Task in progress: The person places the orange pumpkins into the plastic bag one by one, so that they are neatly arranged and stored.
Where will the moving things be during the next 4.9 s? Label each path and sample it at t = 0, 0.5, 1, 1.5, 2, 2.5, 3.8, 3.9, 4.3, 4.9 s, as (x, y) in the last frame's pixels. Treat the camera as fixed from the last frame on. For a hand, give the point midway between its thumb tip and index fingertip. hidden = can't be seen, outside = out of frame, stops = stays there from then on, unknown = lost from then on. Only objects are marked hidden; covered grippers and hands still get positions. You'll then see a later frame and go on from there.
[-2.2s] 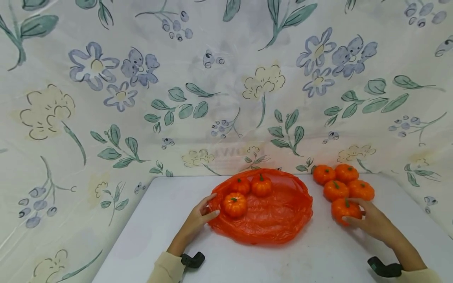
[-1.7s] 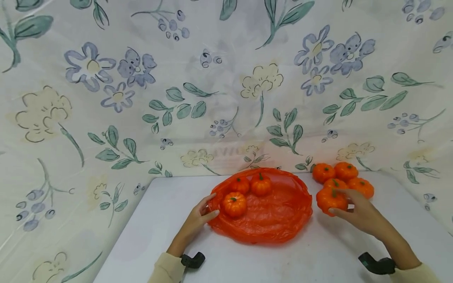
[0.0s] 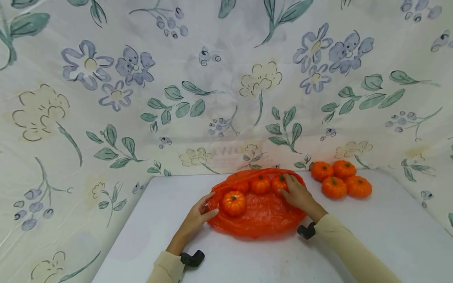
right hand: (268, 182) (267, 183) (269, 182) (283, 177) (323, 172) (348, 170) (345, 182) (345, 182) (349, 182) (342, 171)

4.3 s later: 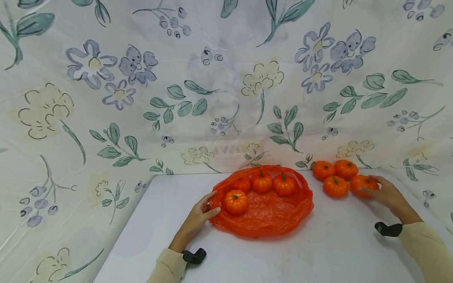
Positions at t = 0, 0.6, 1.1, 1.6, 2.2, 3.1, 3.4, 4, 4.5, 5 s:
small orange pumpkin: (364, 186) (359, 177) (327, 173) (307, 175) (282, 181) (260, 194) (258, 199) (252, 207) (251, 211) (250, 212)
right hand: (351, 181) (343, 170) (312, 170) (291, 173) (267, 178) (245, 193) (243, 198) (238, 204) (237, 208) (236, 209)

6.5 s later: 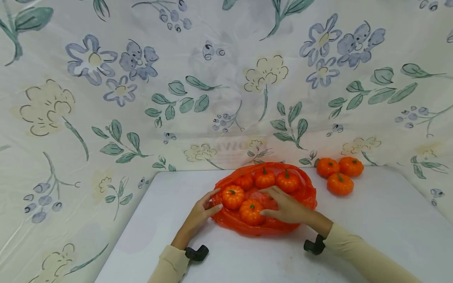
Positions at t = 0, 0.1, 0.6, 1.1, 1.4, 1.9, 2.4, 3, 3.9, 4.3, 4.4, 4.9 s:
small orange pumpkin: (340, 184) (340, 184) (340, 184) (340, 184) (340, 184) (340, 184) (340, 183) (343, 183) (316, 172) (294, 173) (289, 173) (269, 180)
right hand: (248, 201) (254, 196) (295, 177) (323, 174) (327, 175) (325, 177) (324, 180) (327, 179) (301, 170) (279, 171) (274, 171) (256, 178)

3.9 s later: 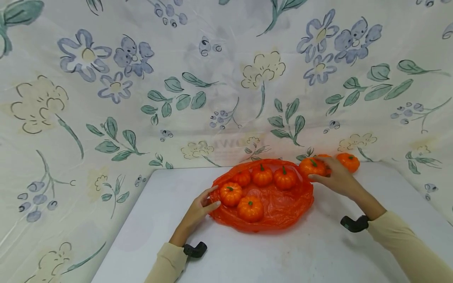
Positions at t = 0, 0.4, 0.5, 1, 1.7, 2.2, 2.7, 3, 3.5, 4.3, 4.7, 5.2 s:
small orange pumpkin: (313, 168) (292, 170) (286, 170) (267, 177) (259, 185) (256, 188) stops
right hand: (298, 167) (277, 168) (271, 168) (253, 175) (243, 184) (241, 187) (240, 188) (241, 190) (242, 189) (261, 177) (289, 160) (327, 151)

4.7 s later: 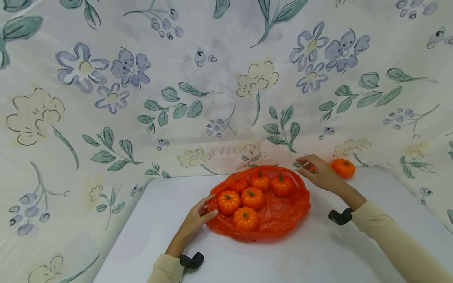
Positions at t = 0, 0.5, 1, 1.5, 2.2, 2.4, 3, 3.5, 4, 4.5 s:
small orange pumpkin: (343, 168) (343, 168) (343, 168) (343, 168) (342, 169) (343, 168) (346, 166) (332, 168) (308, 173) (288, 181)
right hand: (285, 166) (322, 156) (335, 159) (333, 164) (333, 166) (333, 165) (336, 162) (320, 165) (297, 171) (278, 179)

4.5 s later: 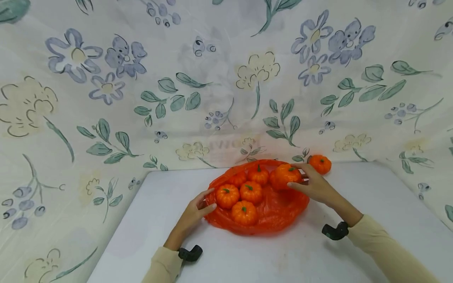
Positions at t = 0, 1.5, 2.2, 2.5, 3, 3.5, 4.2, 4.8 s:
small orange pumpkin: (287, 176) (276, 195) stops
right hand: (277, 174) (264, 194) (265, 196) (265, 197) (266, 193) (284, 168) (308, 158) (311, 163)

